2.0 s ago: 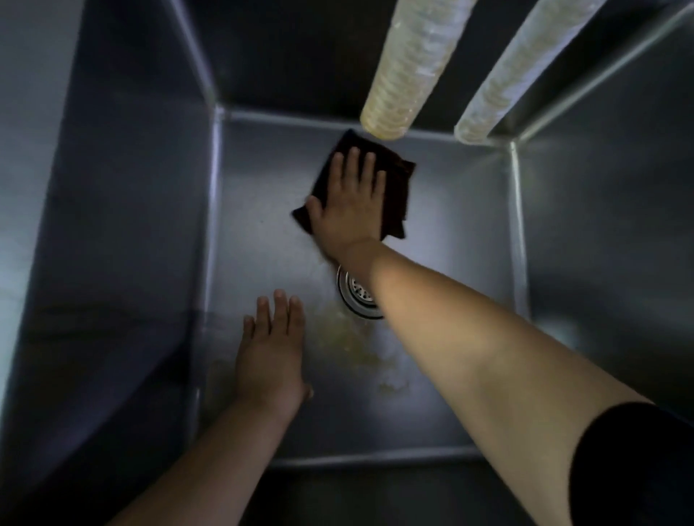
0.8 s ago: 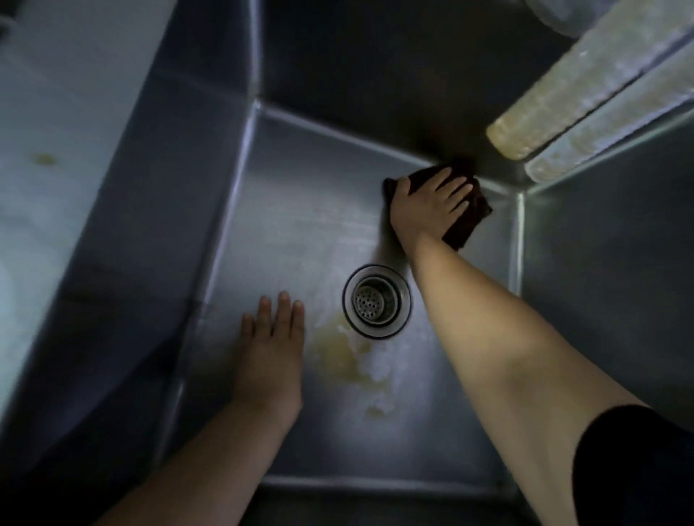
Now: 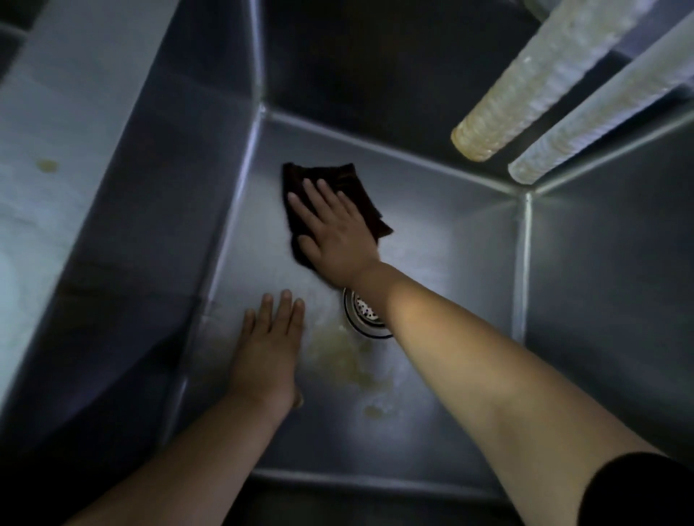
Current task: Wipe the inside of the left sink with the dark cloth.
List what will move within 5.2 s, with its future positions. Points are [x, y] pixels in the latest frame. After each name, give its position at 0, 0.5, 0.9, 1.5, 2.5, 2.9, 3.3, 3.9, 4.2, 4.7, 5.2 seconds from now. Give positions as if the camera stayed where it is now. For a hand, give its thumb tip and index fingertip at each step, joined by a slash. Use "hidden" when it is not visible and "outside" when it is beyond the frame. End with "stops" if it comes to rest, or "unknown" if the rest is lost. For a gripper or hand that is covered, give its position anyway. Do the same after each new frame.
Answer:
dark brown cloth: [331, 214] [463, 272] [406, 208] [354, 291] [323, 213] [310, 254] [334, 395] [301, 189] [285, 236] [247, 372] [286, 436]
left hand: [302, 389]/[297, 292] [294, 380]/[294, 291] [292, 369]/[294, 289] [285, 370]/[294, 291] [245, 363]/[252, 331] [245, 346]/[245, 338] [204, 344]/[223, 321] [182, 258]/[228, 252] [167, 254]/[212, 259] [174, 243]/[233, 242] [166, 244]/[231, 244]
right hand: [303, 238]/[296, 196] [430, 271]/[452, 238] [362, 205]/[392, 170] [325, 330]/[318, 281] [277, 248]/[292, 191] [267, 305]/[281, 237] [315, 446]/[298, 401] [263, 200]/[273, 150] [238, 259]/[243, 206] [209, 412]/[193, 359] [285, 472]/[241, 461]

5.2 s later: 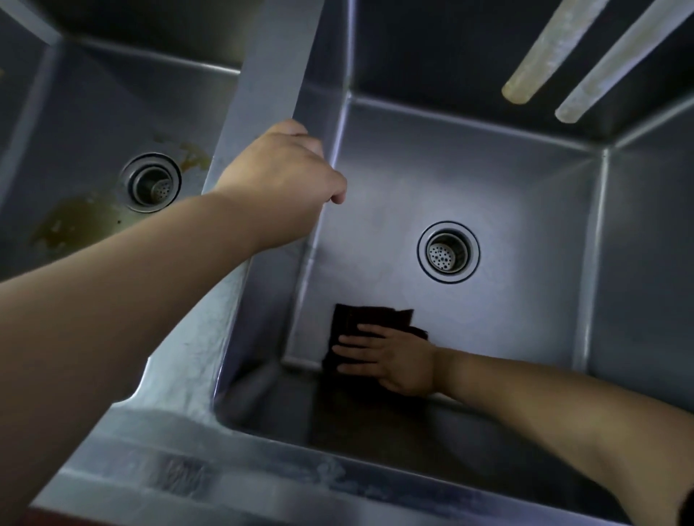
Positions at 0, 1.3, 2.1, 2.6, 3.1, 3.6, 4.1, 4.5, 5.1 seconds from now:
dark brown cloth: [372, 347] [496, 222] [458, 269] [459, 276] [461, 275] [500, 297] [520, 264] [409, 323] [428, 184]
left hand: [307, 187]/[343, 189] [372, 280]/[376, 270] [392, 308]/[431, 243] [387, 307]/[431, 244] [393, 309]/[432, 243] [396, 310]/[431, 239] [395, 308]/[431, 237] [350, 259]/[358, 228] [358, 257]/[358, 232]
right hand: [372, 372]/[340, 360] [469, 231]/[477, 193] [434, 264]/[435, 255] [440, 272]/[438, 255] [430, 269]/[441, 258] [478, 314]/[475, 267] [489, 270]/[504, 233] [393, 354]/[376, 308] [399, 196]/[404, 156]

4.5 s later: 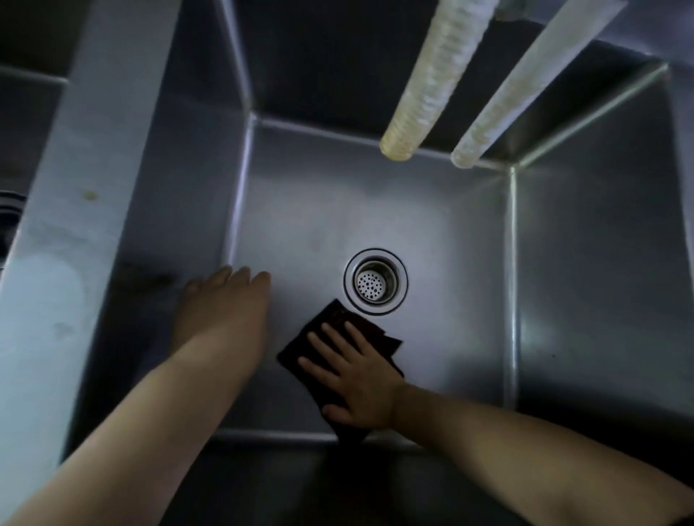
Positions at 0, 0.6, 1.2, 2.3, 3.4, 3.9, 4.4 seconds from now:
dark brown cloth: [340, 365] [349, 211] [408, 348] [435, 290] [454, 360] [465, 342] [475, 326]
left hand: [259, 313]/[267, 274] [271, 307]/[269, 277] [266, 309]/[274, 282] [307, 317]/[328, 273] [311, 310]/[332, 270] [324, 318]/[348, 276] [300, 339]/[330, 298]
right hand: [326, 404]/[303, 354] [319, 226]/[321, 182] [375, 367]/[380, 317] [407, 303]/[411, 257] [429, 336]/[476, 330] unknown

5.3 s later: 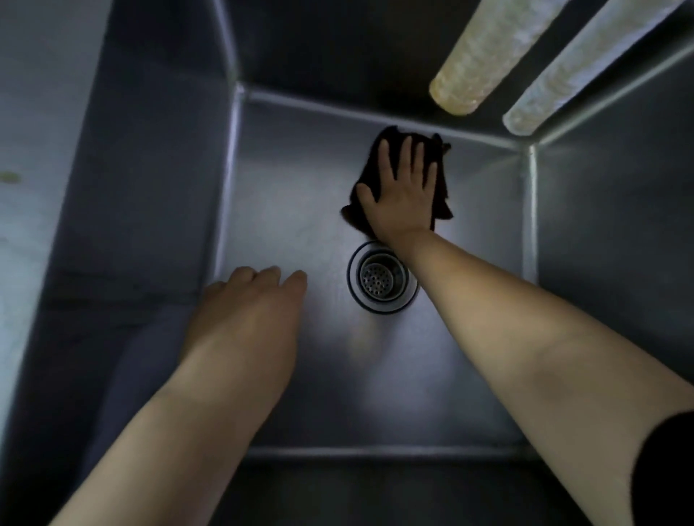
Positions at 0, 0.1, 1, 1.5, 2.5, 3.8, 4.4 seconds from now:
dark brown cloth: [399, 184] [379, 192] [450, 257] [299, 157] [495, 265] [290, 229] [339, 269]
left hand: [281, 310]/[305, 267] [275, 302]/[300, 253] [267, 297]/[282, 259] [263, 279]/[270, 218] [274, 304]/[285, 252] [258, 259]/[269, 216] [134, 337]/[178, 287]
right hand: [362, 186]/[387, 143] [340, 200]/[355, 151] [417, 271]/[427, 223] [256, 174]/[268, 121] [463, 267]/[491, 230] [246, 267]/[248, 207] [302, 290]/[308, 235]

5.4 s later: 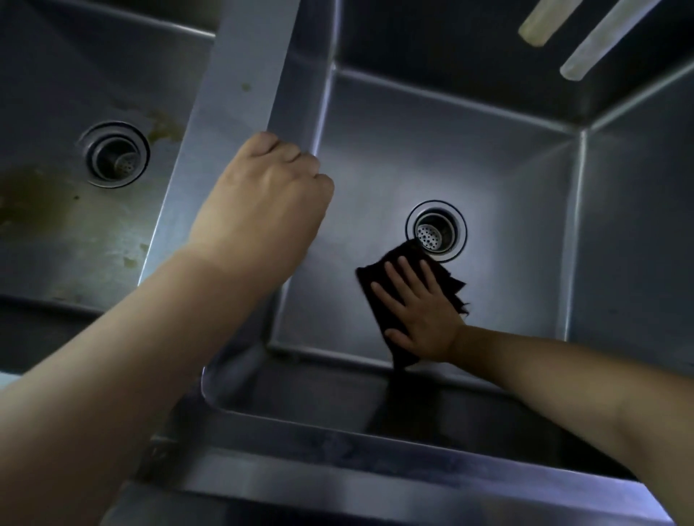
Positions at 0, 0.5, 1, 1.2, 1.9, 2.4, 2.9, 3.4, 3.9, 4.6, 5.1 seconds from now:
dark brown cloth: [411, 302] [359, 312] [492, 278] [512, 235] [517, 333] [428, 298] [362, 208] [353, 190] [351, 300] outside outside
left hand: [292, 200]/[301, 207] [294, 198]/[300, 210] [301, 210]/[301, 215] [300, 216]/[299, 213] [286, 228]/[304, 230] [285, 230]/[306, 231] [299, 202]/[306, 226] [298, 202]/[301, 229] [286, 265]/[289, 249] outside outside
right hand: [386, 326]/[377, 280] [356, 347]/[330, 318] [466, 302]/[458, 259] [476, 247]/[487, 207] [476, 314]/[526, 311] [386, 282]/[437, 270] [339, 232]/[330, 193] [338, 230]/[323, 183] [349, 266]/[330, 277] outside outside

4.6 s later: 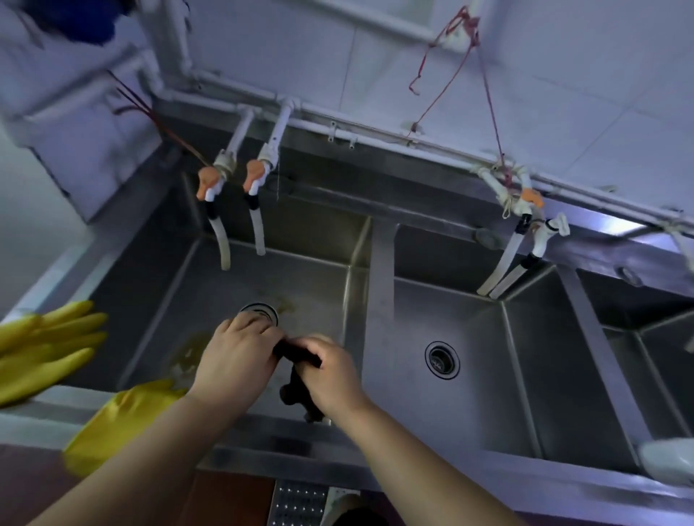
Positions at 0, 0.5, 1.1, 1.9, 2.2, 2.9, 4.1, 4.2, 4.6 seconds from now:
dark brown cloth: [300, 374] [291, 345] [310, 351] [309, 363] [320, 312] [297, 296] [292, 278] [317, 279] [300, 273]
left hand: [269, 370]/[277, 352] [241, 328]/[244, 315] [230, 334]/[237, 326] [230, 356]/[231, 310] stops
right hand: [301, 363]/[282, 346] [295, 334]/[282, 321] [289, 356]/[300, 338] [281, 367]/[305, 346] [297, 311]/[323, 297] [271, 305]/[285, 284] [272, 283]/[281, 265] [300, 282]/[312, 265] [281, 270]/[301, 258]

